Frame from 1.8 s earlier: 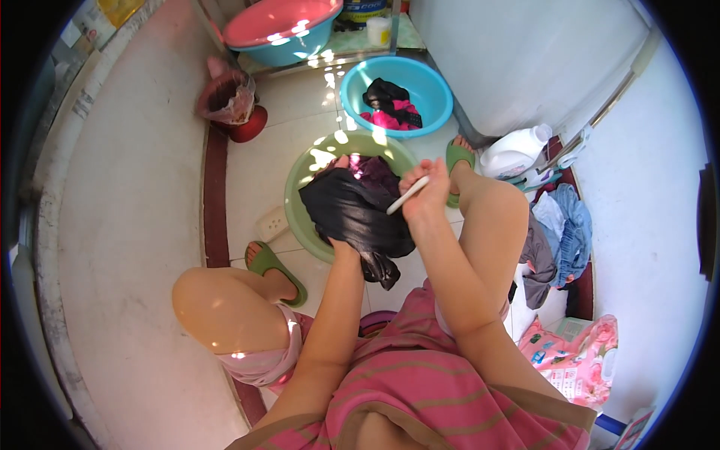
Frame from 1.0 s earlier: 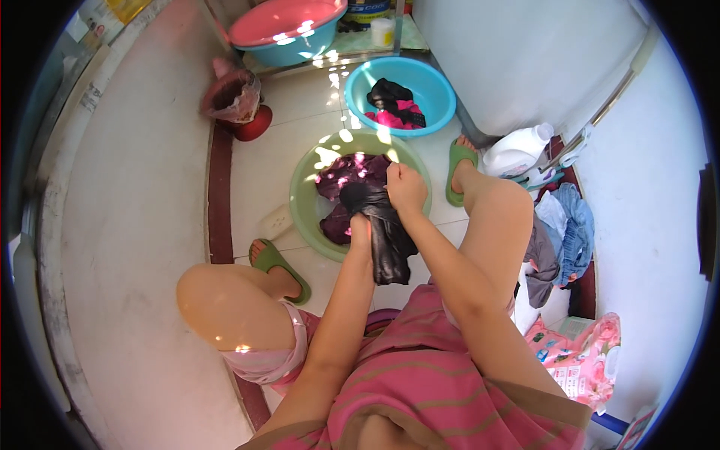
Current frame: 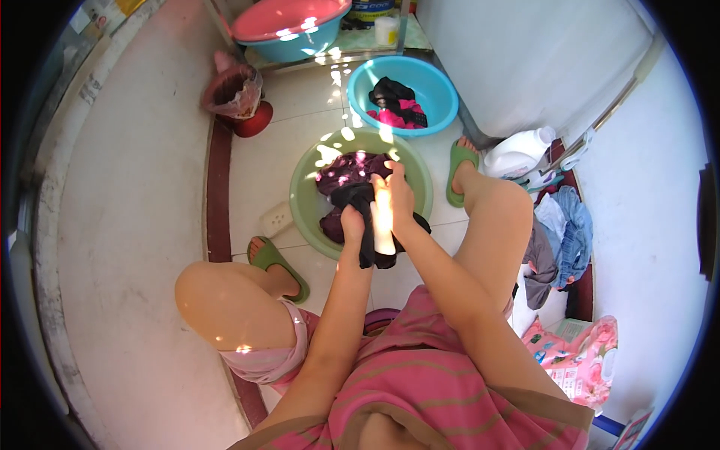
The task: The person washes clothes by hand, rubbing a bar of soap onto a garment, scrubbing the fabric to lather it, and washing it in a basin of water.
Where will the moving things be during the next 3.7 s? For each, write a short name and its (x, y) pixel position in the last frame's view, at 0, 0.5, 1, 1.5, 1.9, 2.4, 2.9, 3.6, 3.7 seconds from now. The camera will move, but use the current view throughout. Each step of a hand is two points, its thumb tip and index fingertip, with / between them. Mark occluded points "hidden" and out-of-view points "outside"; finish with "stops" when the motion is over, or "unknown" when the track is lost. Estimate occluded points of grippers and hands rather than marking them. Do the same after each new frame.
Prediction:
black garment: (362, 214) (349, 218) (376, 210) (371, 202) (341, 191) (365, 188) (388, 178) (356, 196) (356, 198)
white bar of soap: (379, 186) (358, 197) (388, 176) (392, 180) (394, 182) (385, 157) (389, 164) (394, 173) (398, 169)
left hand: (348, 194)/(365, 182) (332, 192)/(345, 180) (355, 195)/(372, 181) (345, 187)/(369, 171) (303, 181)/(327, 159) (359, 180)/(385, 163) (365, 182)/(389, 172) (318, 179)/(339, 168) (314, 179)/(335, 167)
right hand: (361, 183)/(379, 169) (349, 200)/(369, 184) (374, 175)/(389, 167) (380, 180)/(393, 170) (385, 192)/(389, 179) (375, 169)/(386, 149) (404, 155)/(407, 152) (384, 182)/(389, 180) (392, 178)/(397, 172)

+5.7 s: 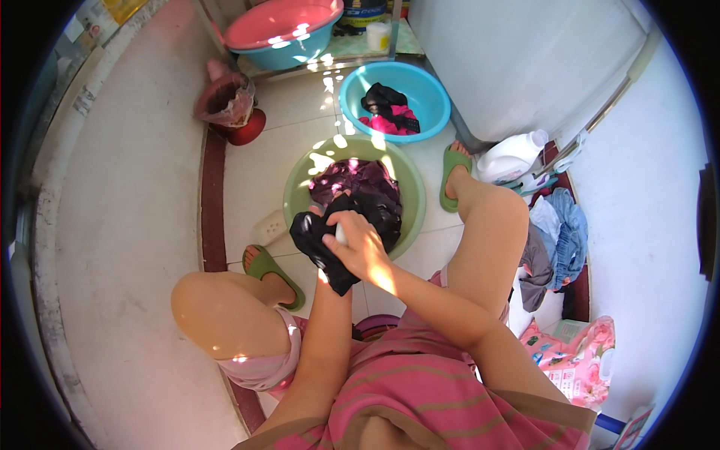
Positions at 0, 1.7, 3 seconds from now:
black garment: (324, 238) (330, 231) (367, 216)
white bar of soap: (341, 234) (341, 238) (338, 252)
left hand: (313, 226)/(322, 207) (353, 214)/(365, 200) (340, 213)/(352, 209)
right hand: (320, 231)/(328, 217) (326, 244)/(326, 213) (352, 207)/(357, 190)

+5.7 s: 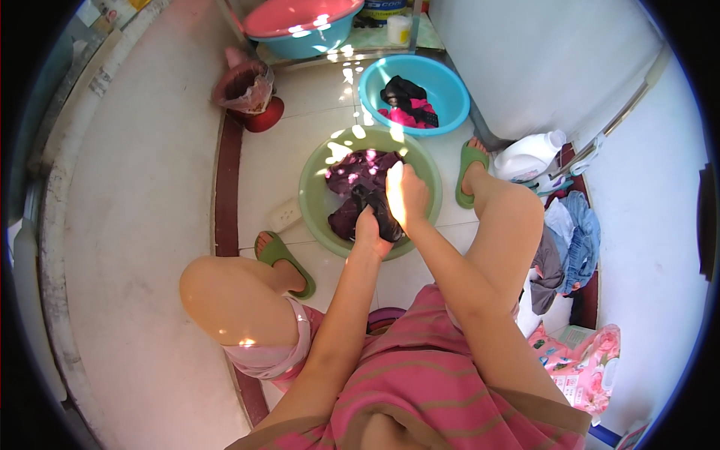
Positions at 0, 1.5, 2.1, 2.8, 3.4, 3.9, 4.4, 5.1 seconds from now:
black garment: (377, 211) (373, 216) (383, 244) (369, 204) (348, 204) (353, 219) (382, 204) (353, 199)
white bar of soap: hidden (354, 236) (397, 176) (267, 204) (265, 212) stops
left hand: (370, 198)/(388, 190) (350, 212)/(366, 198) (384, 199)/(399, 211) (326, 210)/(341, 193) (345, 199)/(371, 188) (343, 204)/(356, 205) (389, 194)/(405, 188) (345, 195)/(368, 191)
right hand: (388, 174)/(396, 181) (344, 223)/(360, 193) (386, 177)/(403, 180) (283, 218)/(281, 200) (360, 214)/(364, 210) (341, 241)/(356, 236) (388, 173)/(402, 181) (345, 254)/(352, 252)

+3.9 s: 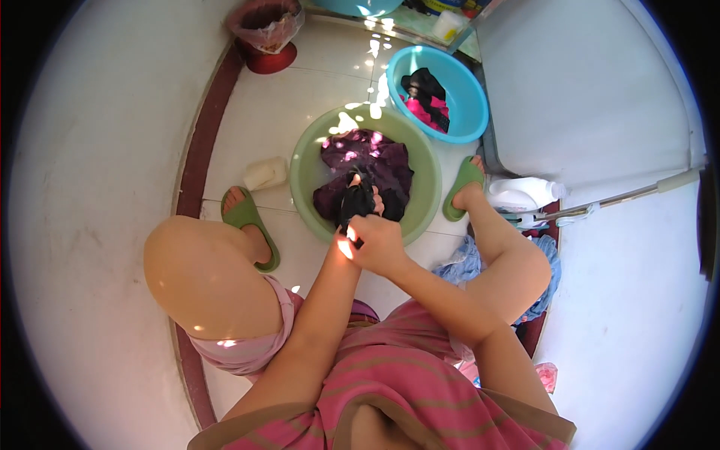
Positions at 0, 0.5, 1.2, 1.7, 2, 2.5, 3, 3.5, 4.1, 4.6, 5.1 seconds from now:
black garment: (362, 205) (391, 197) (369, 184) (394, 188) (373, 170) (390, 195) (512, 171) (367, 185) (384, 193) (348, 165) (363, 173)
left hand: (351, 183)/(366, 189) (399, 189)/(416, 188) (357, 175)/(383, 179) (392, 188)/(411, 196) (352, 185)/(367, 195) (376, 167)/(378, 170) (403, 181)/(406, 172) (349, 153)/(367, 141) (365, 161)/(390, 167) (334, 173)/(353, 161) unknown
right hand: (347, 225)/(365, 226) (410, 170)/(420, 182) (347, 241)/(356, 241) (413, 168)/(418, 186) (357, 190)/(365, 202) (394, 188)/(396, 175) (608, 175)/(594, 155) (376, 207)/(383, 164) (330, 231)/(353, 230) (330, 186)/(345, 175) (264, 191)/(262, 184)

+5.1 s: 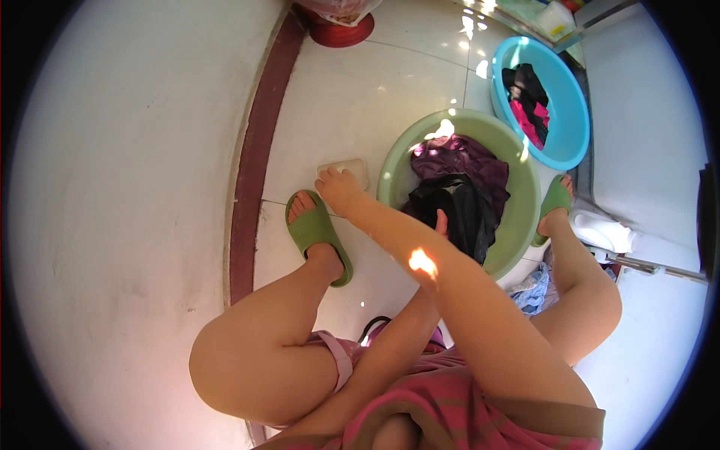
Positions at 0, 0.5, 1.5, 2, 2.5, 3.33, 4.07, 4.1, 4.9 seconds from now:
black garment: (453, 205) (465, 210) (520, 254) (501, 216) (489, 231) (458, 281) (481, 253) (486, 264) (436, 244)
white bar of soap: (340, 174) (366, 162) (466, 278) (487, 240) (489, 245) (493, 255) hidden hidden hidden
right hand: (325, 197)/(322, 188) (365, 171)/(363, 133) (485, 267)/(486, 263) (509, 223)/(505, 234) (502, 248)/(507, 242) (504, 267)/(504, 273) (469, 244)/(470, 246) (442, 261)/(447, 259) (462, 182)/(459, 181)

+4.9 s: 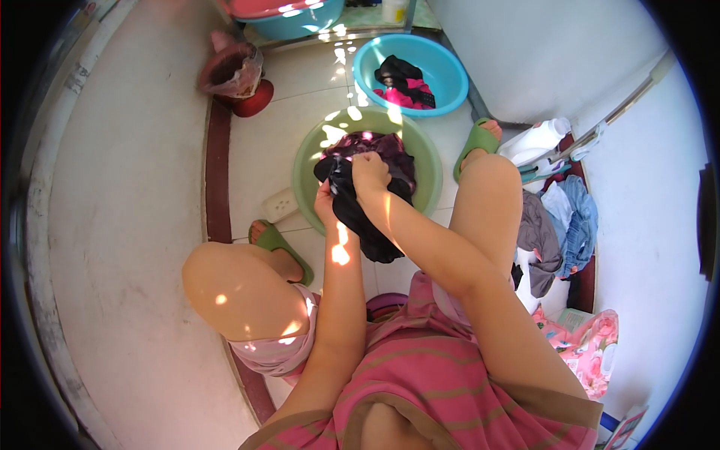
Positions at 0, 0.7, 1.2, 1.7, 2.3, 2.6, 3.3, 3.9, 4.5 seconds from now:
black garment: (358, 211) (319, 174) (362, 188) (354, 187) (336, 186) (327, 183) (346, 158) (380, 176) (363, 182)
white bar of soap: hidden (369, 173) (394, 167) (384, 179) (376, 191) (373, 195) (345, 178) (401, 175) (373, 140)
left hand: (322, 176)/(335, 168) (336, 175)/(333, 158) (353, 174)/(358, 162) (330, 172)/(349, 165) (306, 167)/(320, 170) (290, 166)/(309, 150) (329, 193)/(343, 173) (365, 158)/(385, 141) (351, 158)/(369, 136)
right hand: (355, 157)/(358, 160) (359, 165)/(351, 169) (395, 157)/(388, 154) (370, 169)/(359, 179) (357, 201)/(355, 197) (375, 205)/(372, 189) (342, 188)/(335, 162) (393, 115)/(399, 125) (355, 147)/(378, 138)

